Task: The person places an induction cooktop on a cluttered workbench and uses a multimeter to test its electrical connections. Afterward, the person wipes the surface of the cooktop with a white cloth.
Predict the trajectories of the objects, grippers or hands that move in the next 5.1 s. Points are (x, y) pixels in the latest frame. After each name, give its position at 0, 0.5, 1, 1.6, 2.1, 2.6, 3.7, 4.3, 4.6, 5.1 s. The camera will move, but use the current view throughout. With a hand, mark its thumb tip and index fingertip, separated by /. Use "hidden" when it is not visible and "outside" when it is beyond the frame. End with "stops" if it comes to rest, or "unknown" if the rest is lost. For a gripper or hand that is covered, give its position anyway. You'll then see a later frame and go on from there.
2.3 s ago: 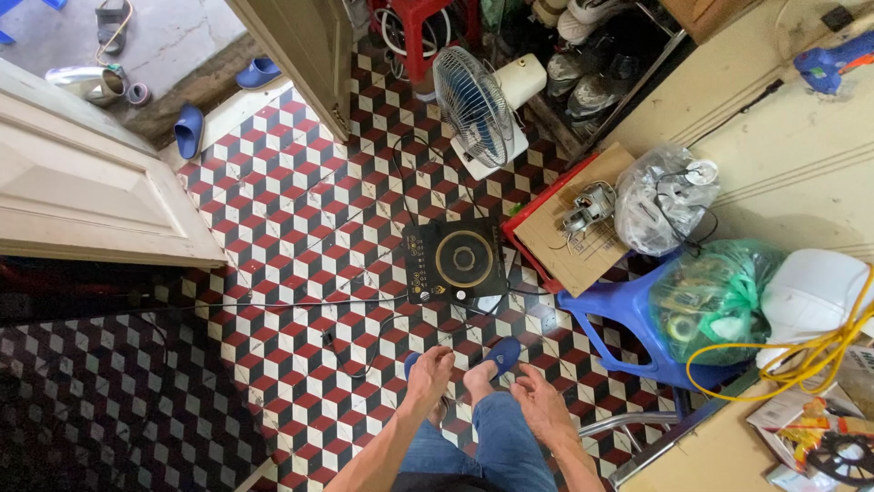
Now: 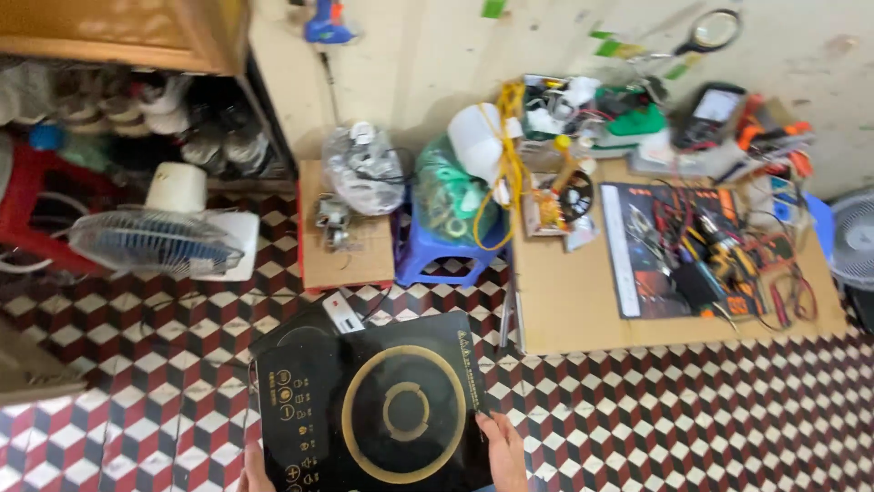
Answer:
black induction cooktop with gold rings: (371, 406) (516, 392) (609, 344) (559, 306) (539, 325) (561, 308) (618, 293) stops
yellow and black cordless drill: (713, 260) (713, 260) (713, 260) (713, 260) (705, 267) (838, 305) (767, 311) (829, 275) stops
green-handled tool: hidden hidden hidden hidden hidden (723, 286) (676, 279) (713, 266) (726, 223) (784, 148)
small yellow-handled tool: hidden hidden hidden (691, 247) (691, 247) (691, 247) (691, 247) (691, 247) (704, 244) (799, 163)
left hand: (254, 463)/(268, 461) (425, 387)/(418, 404) (556, 347)/(545, 345) (530, 303)/(512, 301) (512, 311)/(496, 315) (556, 271)/(527, 279) (679, 291)/(657, 283) (720, 277)/(698, 273) (726, 230)/(705, 226) (780, 153)/(772, 146)
right hand: (484, 416)/(478, 415) (621, 390)/(602, 393) (702, 341)/(680, 341) (725, 287)/(705, 295) (685, 274)/(682, 283) (812, 320)/(801, 323) (750, 328)/(763, 344) (683, 244)/(680, 229) (697, 250)/(699, 254) (801, 182)/(785, 186)

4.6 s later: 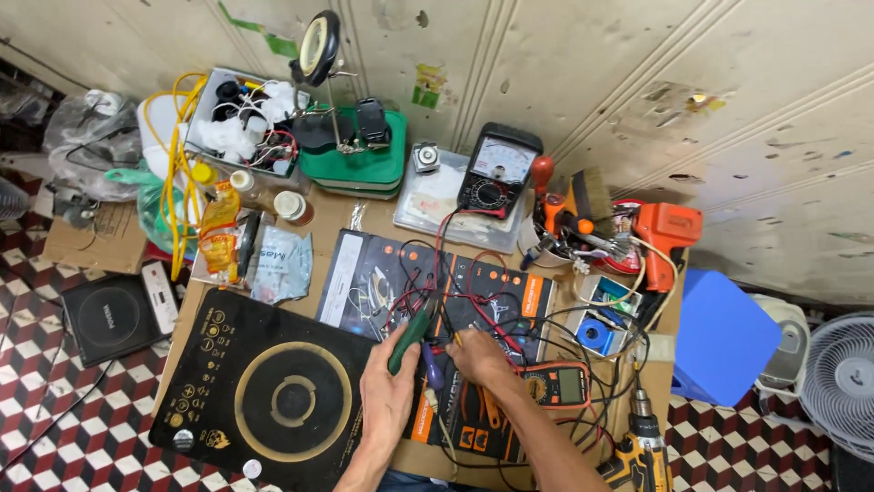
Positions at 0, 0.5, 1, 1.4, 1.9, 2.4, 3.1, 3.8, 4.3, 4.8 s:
green-handled tool: (408, 339) (538, 236) (545, 222) (550, 212) (556, 200) stops
small yellow-handled tool: (456, 342) (590, 265) (573, 265) hidden hidden hidden hidden hidden hidden hidden
purple-handled screwdriver: (432, 366) (432, 366) (432, 366) (432, 366) (435, 357) (621, 343) (628, 228) (580, 214) (567, 207) (567, 207)
small gray block: hidden hidden hidden hidden hidden hidden hidden (412, 314) (403, 312) (420, 275)
left hand: (414, 349)/(406, 328) (537, 243)/(534, 226) (573, 215)/(573, 201) (571, 222)/(581, 203) (356, 281)/(351, 270) (418, 329)/(400, 298) (422, 328)/(405, 306) (506, 337)/(497, 319) (398, 322)/(388, 296) (426, 286)/(420, 264)
right hand: (448, 347)/(460, 351) (587, 297)/(580, 292) (562, 279)/(569, 293) (544, 344)/(545, 336) (435, 372)/(448, 363) (606, 347)/(622, 331) (617, 220)/(636, 208) (567, 217)/(588, 197) (486, 319)/(490, 318) (474, 363)/(492, 370)

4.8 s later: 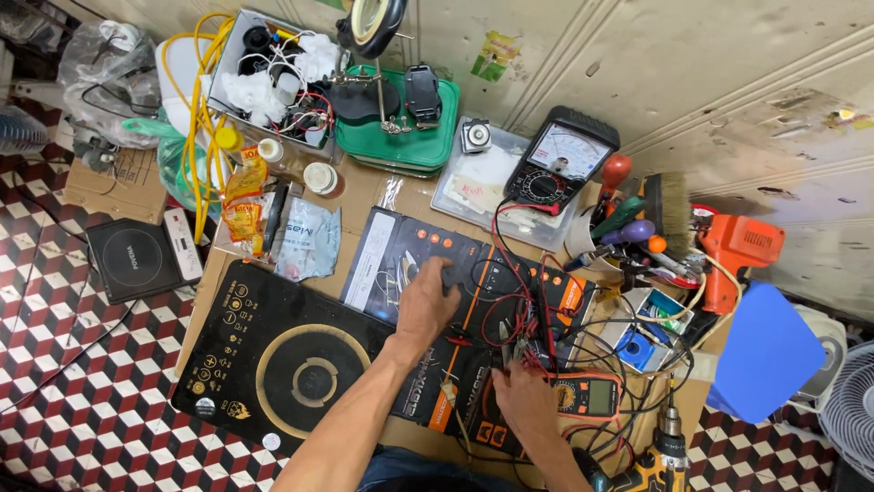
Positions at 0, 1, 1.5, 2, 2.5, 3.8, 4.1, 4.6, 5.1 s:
small gray block: (448, 275) (194, 40) hidden hidden hidden hidden hidden hidden hidden
metal tweezers: hidden hidden (397, 277) (406, 271) (490, 303) (631, 311) hidden hidden hidden
orange digital multimeter: (579, 396) (579, 396) (579, 396) (579, 396) (579, 396) (579, 396) (579, 396) (595, 420) outside
left hand: (454, 289)/(449, 265) (206, 50)/(175, 34) (390, 278)/(385, 275) (422, 288)/(412, 292) (469, 318)/(465, 310) (453, 335)/(454, 327) (475, 302)/(480, 287) (567, 443)/(580, 373) outside/(654, 418)
right hand: (494, 371)/(511, 378) (441, 340)/(450, 332) (490, 384)/(501, 386) (470, 393)/(482, 393) (521, 351)/(524, 337) (620, 309)/(631, 294) (609, 415)/(601, 414) (609, 473)/(605, 456) (729, 491)/(684, 440)

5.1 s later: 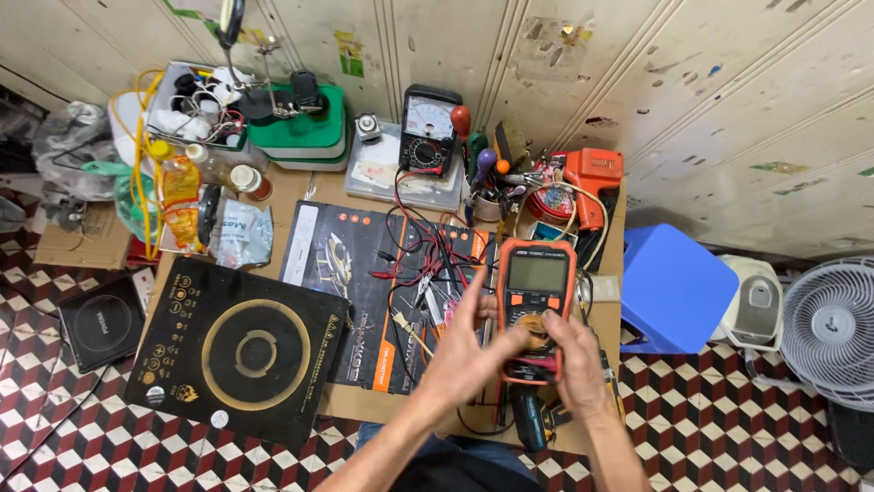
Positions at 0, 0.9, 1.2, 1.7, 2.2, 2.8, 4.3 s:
orange digital multimeter: (534, 309) (407, 288) (430, 262) (397, 346) (322, 221) (147, 193) (279, 205)
left hand: (525, 343)/(475, 264) (353, 270)/(376, 260) (370, 260)/(410, 259) (347, 286)/(397, 282) (263, 237)/(321, 220) (87, 205)/(136, 190) (375, 291)/(368, 281)
right hand: (551, 316)/(531, 302) (480, 342)/(485, 341) (599, 281)/(562, 325) (463, 197)/(450, 255) (428, 287)/(409, 288) (335, 250)/(340, 247) (497, 243)/(505, 242)

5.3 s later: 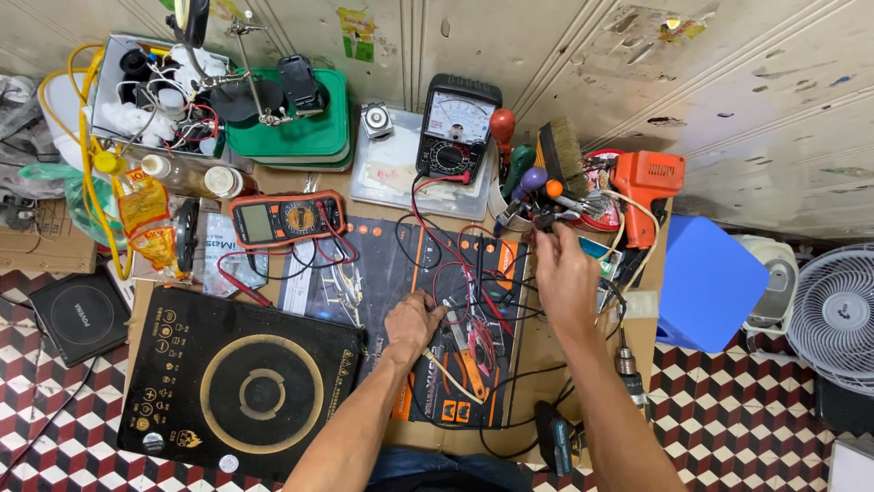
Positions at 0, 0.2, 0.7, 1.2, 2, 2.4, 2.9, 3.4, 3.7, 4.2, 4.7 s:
orange utility knife: (470, 366) (470, 366) (459, 340) (481, 357) (552, 369) (616, 306) (575, 193) (580, 211) (571, 206) stops
small dark hand tool: hidden hidden hidden (457, 365) (502, 241) (528, 217) hidden hidden hidden hidden hidden
short beige cord with plug: (448, 374) (448, 374) (448, 374) (448, 374) (448, 374) (448, 374) (448, 374) (461, 349) (440, 348) (440, 346) (453, 341)
left hand: (446, 311)/(427, 308) (445, 310)/(434, 312) (431, 254)/(420, 237) (455, 358)/(456, 361) (504, 253)/(500, 235) (524, 222)/(516, 222) (447, 328)/(448, 318) (463, 358)/(457, 358) (444, 361)/(442, 356) (440, 336)/(437, 337) (457, 337)/(452, 336)
right hand: (543, 239)/(552, 240) (538, 312)/(536, 313) (466, 356)/(477, 362) (477, 367)/(482, 360) (551, 387)/(557, 366) (605, 310)/(618, 300) (559, 201)/(567, 198) (563, 218)/(573, 198) (484, 336)/(488, 333) (535, 313)/(544, 305) (541, 229)/(552, 218)

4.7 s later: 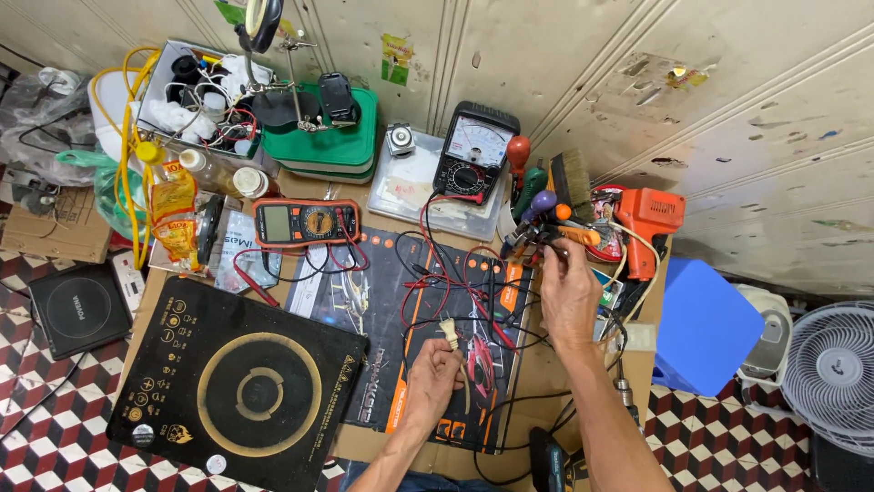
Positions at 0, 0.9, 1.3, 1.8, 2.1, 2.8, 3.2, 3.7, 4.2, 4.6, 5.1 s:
short beige cord with plug: (457, 353) (407, 187) (409, 204) stops
left hand: (460, 353)/(455, 352) (415, 199)/(401, 179) (397, 401)/(391, 387) (393, 372)/(375, 358) (392, 362)/(388, 363) (190, 278)/(195, 257) (161, 258)/(183, 249) (391, 367)/(392, 357) (422, 367)/(418, 348) (417, 335)/(412, 343) (420, 335)/(415, 337)
right hand: (548, 252)/(559, 243) (536, 286)/(548, 264) (458, 349)/(472, 333) (457, 331)/(461, 326) (467, 334)/(470, 332) (202, 284)/(208, 290) (374, 296)/(369, 297) (452, 376)/(460, 372) (450, 369)/(456, 368) (454, 376)/(462, 365) (479, 403)/(482, 406)

